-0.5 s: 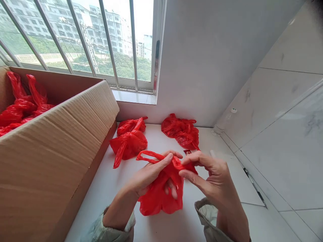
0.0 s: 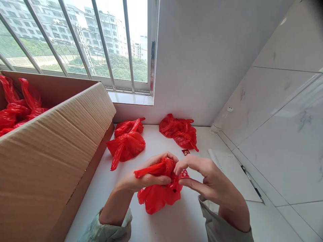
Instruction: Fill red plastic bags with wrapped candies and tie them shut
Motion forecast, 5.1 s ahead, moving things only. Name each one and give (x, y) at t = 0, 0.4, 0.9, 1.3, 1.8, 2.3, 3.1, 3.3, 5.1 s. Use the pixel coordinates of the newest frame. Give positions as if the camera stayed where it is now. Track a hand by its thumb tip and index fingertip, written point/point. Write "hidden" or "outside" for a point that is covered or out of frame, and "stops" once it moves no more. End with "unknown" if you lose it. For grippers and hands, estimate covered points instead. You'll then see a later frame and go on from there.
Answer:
red plastic bag of candies: (159, 190) (165, 182) (161, 180) (159, 178) (164, 160) (160, 162) (160, 169) (160, 169) (123, 152)
left hand: (173, 181)/(177, 169) (167, 165)/(171, 169) (164, 156)/(167, 160) (156, 147)/(160, 153) (140, 152)/(128, 160) (136, 158)/(124, 170) (140, 169)/(131, 177) (138, 170)/(131, 174) unknown
right hand: (178, 179)/(175, 177) (163, 170)/(159, 146) (170, 150)/(168, 158) (171, 149)/(177, 157) (189, 140)/(196, 146) (183, 142)/(189, 148) (184, 140)/(187, 141) (169, 152)/(170, 147) (144, 149)/(140, 137)

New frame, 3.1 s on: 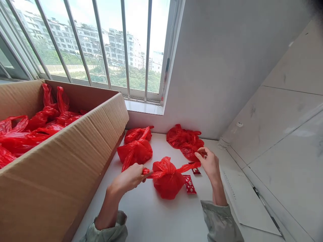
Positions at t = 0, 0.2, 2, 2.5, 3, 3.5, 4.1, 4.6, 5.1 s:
red plastic bag of candies: (168, 179) (168, 179) (134, 158) stops
red plastic bag of candies: (191, 147) (191, 147) (191, 147) (191, 147) (189, 150) (177, 174) (176, 182) (170, 192) (175, 190)
right hand: (195, 152)/(197, 153) (179, 162)/(180, 157) (154, 157)/(151, 145) (192, 152)/(195, 145) (191, 144)/(192, 148) (178, 169)/(174, 166) (175, 181)/(172, 172) (173, 184)/(169, 173) (190, 176)/(187, 173)

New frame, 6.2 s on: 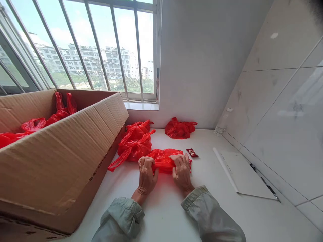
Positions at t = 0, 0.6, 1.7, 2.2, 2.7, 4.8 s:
red plastic bag of candies: (165, 161) (160, 161) (167, 157) (164, 164) (164, 164) (170, 167)
left hand: (160, 164)/(157, 163) (143, 155)/(144, 154) (151, 156)/(153, 161) unknown
right hand: (176, 168)/(169, 158) (178, 158)/(180, 165) (186, 146)/(185, 148) (197, 150)/(193, 145) (202, 149)/(193, 142) unknown

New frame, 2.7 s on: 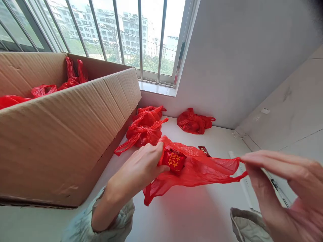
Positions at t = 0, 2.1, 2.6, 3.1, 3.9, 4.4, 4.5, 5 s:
left hand: (167, 165)/(165, 156) (166, 167)/(179, 158) (163, 174)/(177, 155) (160, 169)/(174, 149) (156, 171)/(173, 147) (157, 171)/(174, 148) (156, 170)/(174, 147) (155, 169)/(174, 149)

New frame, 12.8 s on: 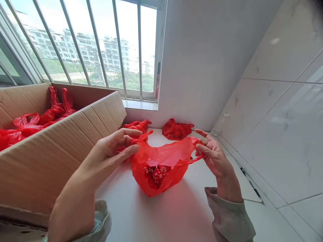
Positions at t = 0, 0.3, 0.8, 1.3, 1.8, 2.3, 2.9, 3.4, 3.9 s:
red plastic bag of candies: (160, 167) (164, 153) (153, 166) (158, 158) (169, 151) (169, 161) (167, 166) (168, 166) (165, 176)
left hand: (146, 141)/(147, 131) (155, 130)/(154, 116) (128, 180)/(130, 143) (141, 148)/(141, 130) (145, 116)/(140, 110) (158, 129)/(151, 114) (148, 172)/(157, 148) (153, 164)/(160, 144) (124, 200)/(125, 138)
right hand: (195, 145)/(196, 132) (201, 137)/(205, 123) (199, 165)/(201, 148) (187, 138)/(184, 125) (212, 124)/(207, 118) (219, 134)/(213, 127) (156, 164)/(155, 166) (162, 171)/(164, 172) (202, 168)/(195, 153)

